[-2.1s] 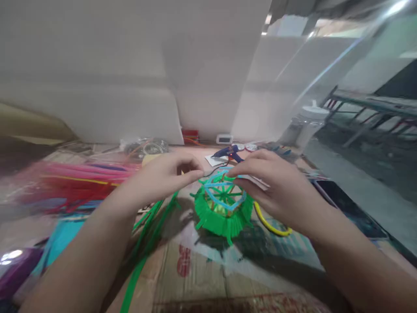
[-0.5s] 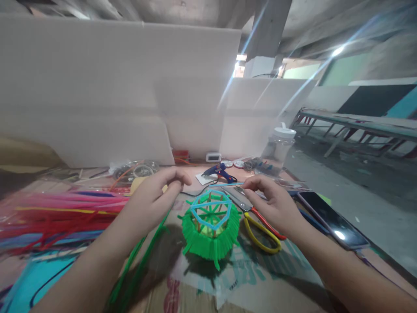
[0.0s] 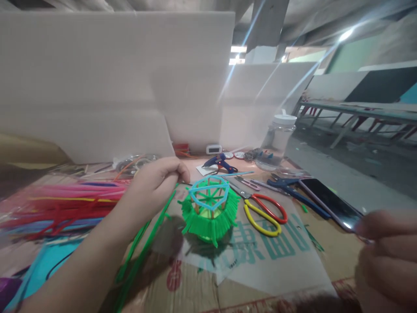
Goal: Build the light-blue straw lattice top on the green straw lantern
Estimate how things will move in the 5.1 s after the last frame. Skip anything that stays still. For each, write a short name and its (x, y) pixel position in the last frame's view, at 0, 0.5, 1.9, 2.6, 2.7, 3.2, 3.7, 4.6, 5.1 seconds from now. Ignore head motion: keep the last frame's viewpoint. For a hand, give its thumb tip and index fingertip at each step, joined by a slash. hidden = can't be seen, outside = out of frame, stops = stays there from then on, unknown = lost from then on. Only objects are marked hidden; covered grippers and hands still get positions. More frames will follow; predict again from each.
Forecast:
left hand: (173, 179)/(184, 185) (207, 183)/(206, 185) (222, 190)/(222, 189) (222, 188)/(222, 194) (220, 187)/(222, 191) (184, 184)/(188, 180) (198, 201)/(201, 183) (200, 196)/(200, 191) (198, 195)/(202, 177)

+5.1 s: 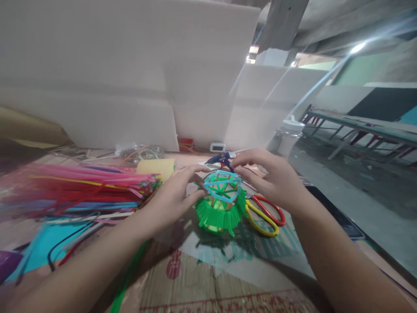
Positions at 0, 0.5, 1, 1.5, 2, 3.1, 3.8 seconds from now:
left hand: (205, 189)/(210, 172) (201, 187)/(205, 171) (202, 187)/(206, 177) (203, 187)/(204, 182) stops
right hand: (236, 169)/(230, 171) (250, 173)/(245, 171) (250, 175)/(250, 177) (223, 180)/(219, 182) (220, 182)/(216, 186) (244, 172)/(244, 176) (244, 179)/(240, 184)

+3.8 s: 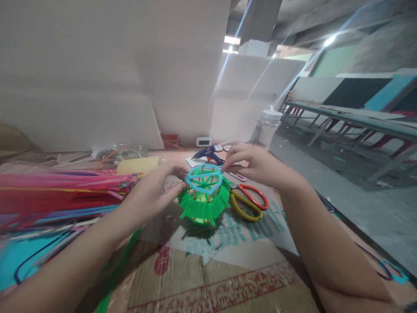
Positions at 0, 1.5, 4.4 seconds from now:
left hand: (185, 182)/(188, 176) (186, 171)/(186, 183) (152, 157)/(138, 174)
right hand: (225, 169)/(222, 175) (229, 152)/(227, 150) (237, 159)/(236, 163)

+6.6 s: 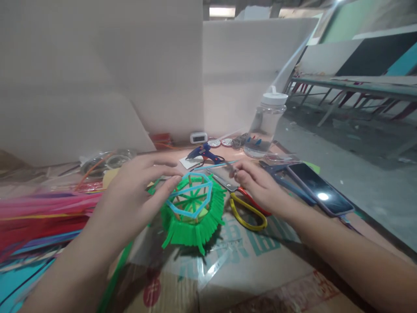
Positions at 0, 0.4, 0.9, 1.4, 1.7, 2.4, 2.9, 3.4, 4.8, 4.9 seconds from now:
left hand: (177, 177)/(181, 176) (177, 177)/(180, 175) (178, 176)/(179, 174) (176, 175)/(178, 174) (175, 175)/(178, 175) (176, 174)/(178, 174) (176, 175)/(178, 174) (176, 175)/(178, 175) (149, 188)/(160, 183) (147, 193)/(158, 188)
right hand: (233, 170)/(233, 177) (224, 182)/(226, 191) (223, 185)/(225, 196) (226, 178)/(227, 189) (225, 184)/(227, 192) (224, 186)/(227, 195) (228, 178)/(231, 188) (224, 186)/(227, 194) (248, 165)/(237, 166) (246, 166)/(236, 167)

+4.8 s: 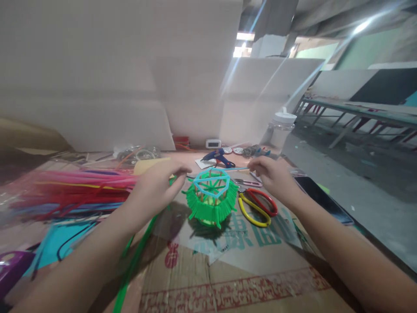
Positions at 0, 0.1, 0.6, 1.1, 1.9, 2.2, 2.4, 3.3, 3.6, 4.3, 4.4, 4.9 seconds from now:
left hand: (184, 173)/(190, 172) (182, 177)/(188, 176) (183, 180)/(193, 177) (188, 184)/(195, 183) (205, 166)/(203, 173) (213, 183)/(221, 171) (213, 184)/(220, 175) (140, 177)/(126, 195) (133, 211)/(138, 210) (166, 211)/(164, 214) (167, 211)/(165, 214) (185, 202)/(191, 183)
right hand: (258, 169)/(249, 169) (257, 168)/(248, 169) (243, 166)/(230, 164) (238, 179)/(216, 178) (241, 165)/(240, 164) (240, 167)/(236, 166) (242, 167)/(238, 166) (249, 165)/(241, 165) (248, 171)/(241, 166) (228, 172)/(228, 166) (225, 173)/(226, 167) (221, 172)/(221, 169)

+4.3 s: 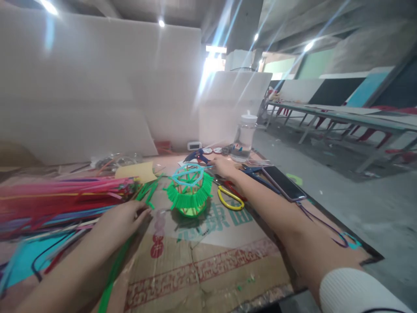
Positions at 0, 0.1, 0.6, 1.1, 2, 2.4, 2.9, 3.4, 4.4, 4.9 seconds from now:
short light-blue straw: hidden hidden hidden (204, 153) (189, 158) (195, 148) (185, 167) (183, 173) stops
left hand: (150, 209)/(149, 213) (150, 208)/(149, 213) (168, 197)/(173, 181) (184, 209)/(186, 204) (175, 155)/(179, 153) (154, 149)/(153, 159) (165, 160)/(170, 162) (165, 169)/(161, 176) (165, 169)/(161, 177) (162, 168)/(163, 173)
right hand: (209, 169)/(209, 164) (207, 170)/(207, 165) (202, 170)/(203, 168) (215, 150)/(212, 150) (196, 155)/(194, 157) (208, 148)/(206, 150) (197, 166)/(191, 165) (199, 169)/(191, 168) (200, 174)/(199, 175) (202, 173)/(199, 175)

